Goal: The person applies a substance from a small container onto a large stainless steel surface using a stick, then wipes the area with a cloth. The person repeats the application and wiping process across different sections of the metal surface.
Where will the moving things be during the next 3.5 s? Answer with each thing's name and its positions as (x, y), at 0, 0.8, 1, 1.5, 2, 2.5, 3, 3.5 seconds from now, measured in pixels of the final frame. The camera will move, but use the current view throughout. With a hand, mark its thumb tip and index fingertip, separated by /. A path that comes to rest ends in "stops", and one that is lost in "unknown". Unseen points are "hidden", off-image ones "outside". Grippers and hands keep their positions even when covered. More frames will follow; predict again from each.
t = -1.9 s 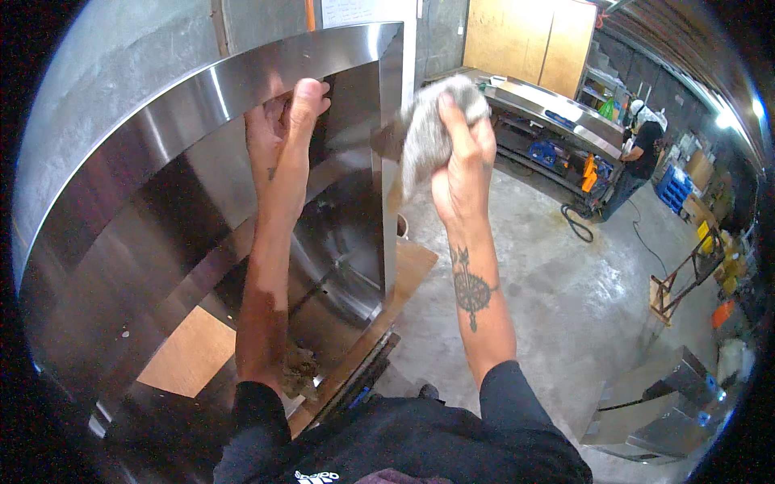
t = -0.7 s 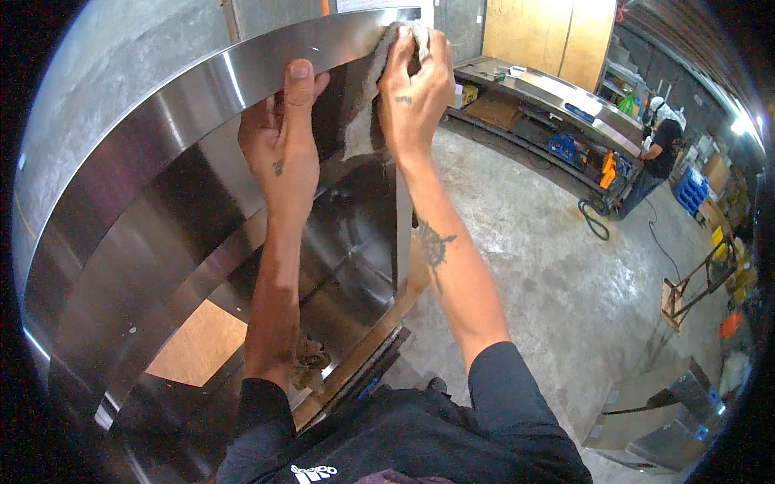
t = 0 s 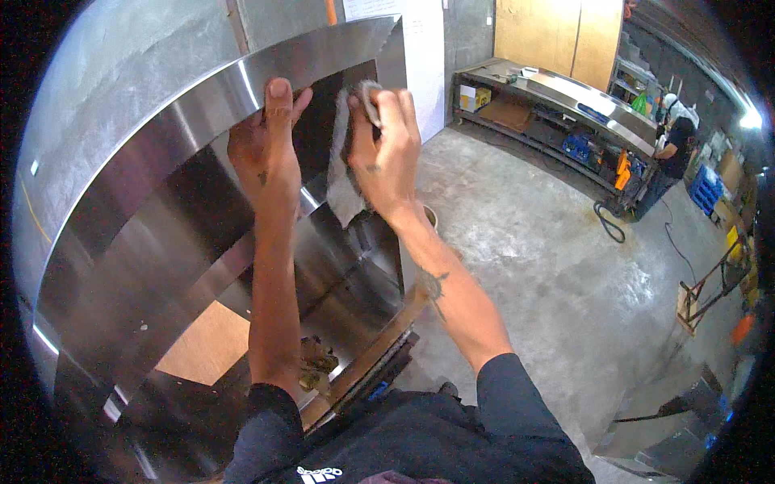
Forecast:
grey-white wiping cloth: (348, 145) (409, 90) (407, 41) (350, 122) (359, 90) (361, 87) (377, 83) (375, 102)
left hand: (278, 85)/(294, 92) (264, 91)/(277, 91) (259, 92)/(277, 93) (280, 82)/(290, 81) (281, 81)/(303, 77) (293, 75)/(310, 75) (297, 78)/(314, 80) (300, 76)/(312, 76)
right hand: (368, 102)/(376, 102) (378, 97)/(389, 79) (372, 46)/(386, 29) (395, 113)/(377, 108) (382, 81)/(374, 80) (400, 68)/(389, 63) (412, 59)/(405, 59) (400, 97)/(385, 86)

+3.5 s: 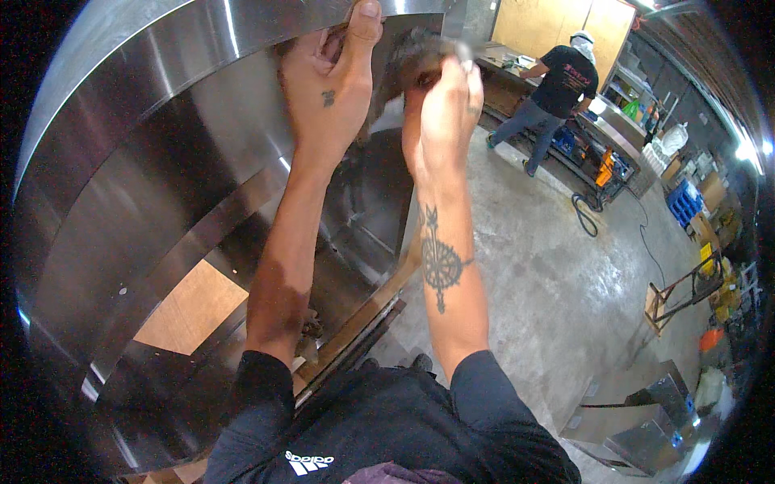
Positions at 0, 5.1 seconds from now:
grey-white wiping cloth: (424, 54) (387, 274)
right hand: (451, 54)/(436, 41) (381, 293)/(385, 273)

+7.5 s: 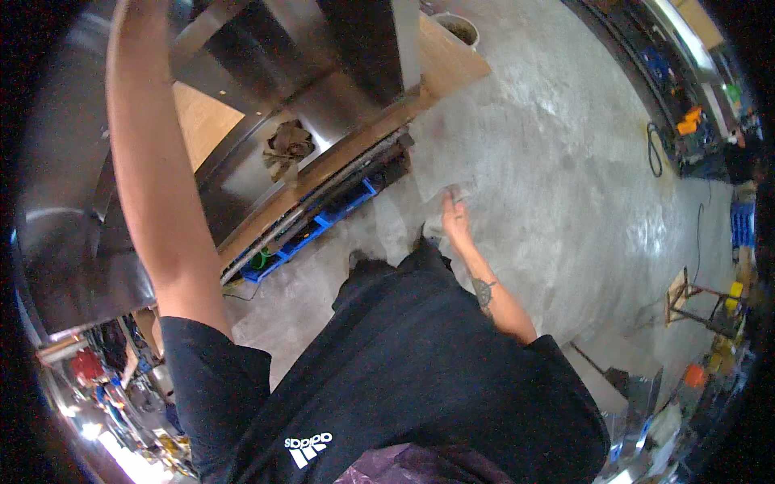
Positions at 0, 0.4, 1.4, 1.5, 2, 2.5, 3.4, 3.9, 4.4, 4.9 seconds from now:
grey-white wiping cloth: (453, 200) (309, 269) (147, 278) (131, 281) (93, 229) (89, 231) (95, 213) (110, 241) (110, 244) (96, 236)
right hand: (444, 193)/(447, 197) (314, 273)/(303, 253) (134, 274)/(145, 271) (126, 282)/(135, 272) (101, 240)/(95, 234) (99, 235)/(96, 232) (107, 222)/(98, 217) (117, 263)/(115, 253) (122, 261)/(117, 250) (103, 241)/(99, 233)

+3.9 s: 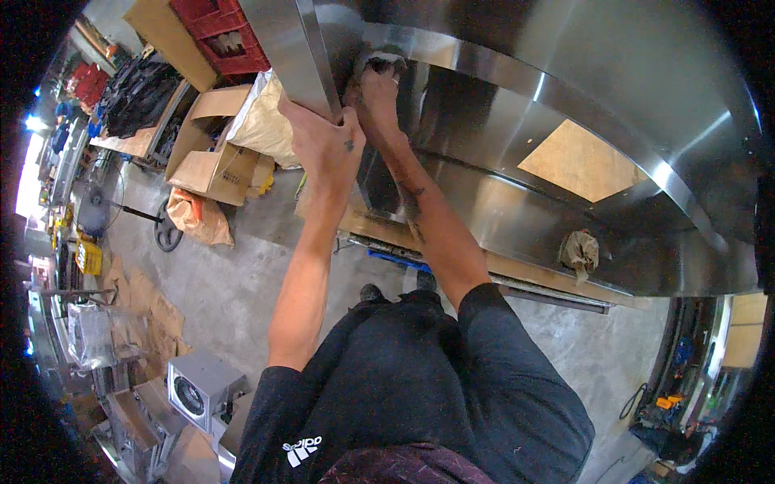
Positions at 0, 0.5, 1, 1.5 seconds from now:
grey-white wiping cloth: (379, 63) (375, 65) (430, 50) (648, 154)
left hand: (348, 111)/(293, 92) (353, 108)/(294, 79) (327, 116)/(295, 99) (273, 104)/(225, 94)
right hand: (347, 90)/(358, 77) (358, 99)/(368, 81) (429, 69)/(436, 55) (643, 164)/(647, 160)

